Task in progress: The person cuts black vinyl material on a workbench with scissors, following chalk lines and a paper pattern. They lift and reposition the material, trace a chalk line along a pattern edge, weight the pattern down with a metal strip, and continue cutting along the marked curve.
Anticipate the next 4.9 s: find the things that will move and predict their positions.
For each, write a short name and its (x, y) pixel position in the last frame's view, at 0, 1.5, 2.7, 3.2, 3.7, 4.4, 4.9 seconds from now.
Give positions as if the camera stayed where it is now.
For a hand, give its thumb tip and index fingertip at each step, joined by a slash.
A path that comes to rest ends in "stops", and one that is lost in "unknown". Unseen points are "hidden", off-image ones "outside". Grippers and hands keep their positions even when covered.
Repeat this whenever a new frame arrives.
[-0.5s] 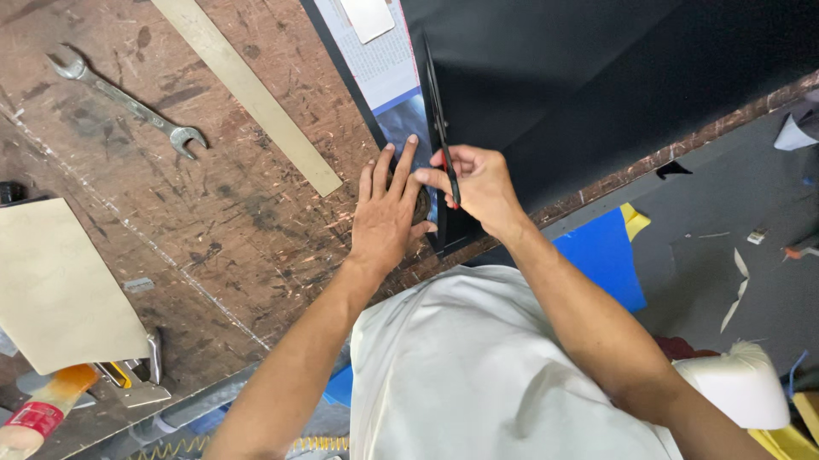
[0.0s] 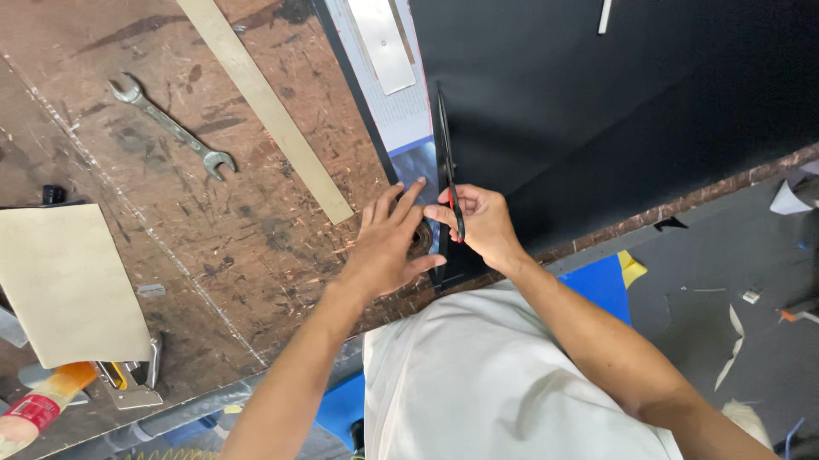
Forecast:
scissors with red and black handles: (449, 171) (447, 140) (443, 102) (446, 83) (450, 52) (449, 11) outside
left hand: (437, 266)/(427, 207) (415, 165)/(387, 50) outside outside outside outside outside
right hand: (429, 210)/(437, 203) (426, 185)/(437, 177) (428, 149)/(435, 143) (438, 138)/(445, 131) (450, 115)/(458, 106) (457, 73)/(462, 60) (449, 40)/(452, 30)

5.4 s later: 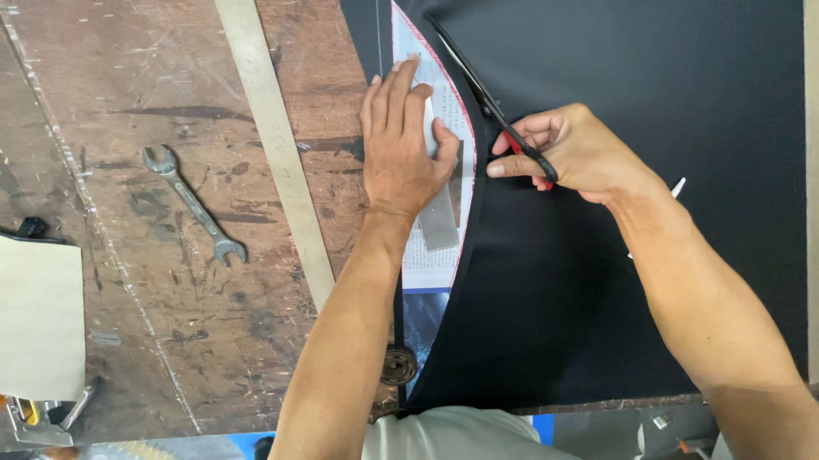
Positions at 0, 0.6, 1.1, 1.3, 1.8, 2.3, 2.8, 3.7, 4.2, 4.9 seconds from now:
scissors with red and black handles: (490, 105) (482, 78) (469, 53) (466, 49) (458, 44) (471, 170) (462, 171) (412, 272) (407, 263) (412, 257)
shiny metal strip: (430, 171) (430, 171) (430, 171) (430, 171) (430, 171) (433, 170) (426, 158) (448, 140) stops
left hand: (436, 123)/(428, 89) (439, 123)/(431, 90) (441, 125)/(433, 92) (441, 124)/(431, 91) (436, 121)/(427, 88) (431, 100)/(431, 70) (375, 99)/(402, 64) (394, 95)/(398, 57) stops
right hand: (496, 173)/(500, 154) (491, 145)/(496, 126) (480, 122)/(486, 103) (477, 119)/(485, 99) (462, 111)/(472, 95) (436, 228)/(473, 210) (419, 218)/(461, 210) (390, 327)/(400, 307) (383, 315)/(390, 298) (384, 304)/(394, 291)

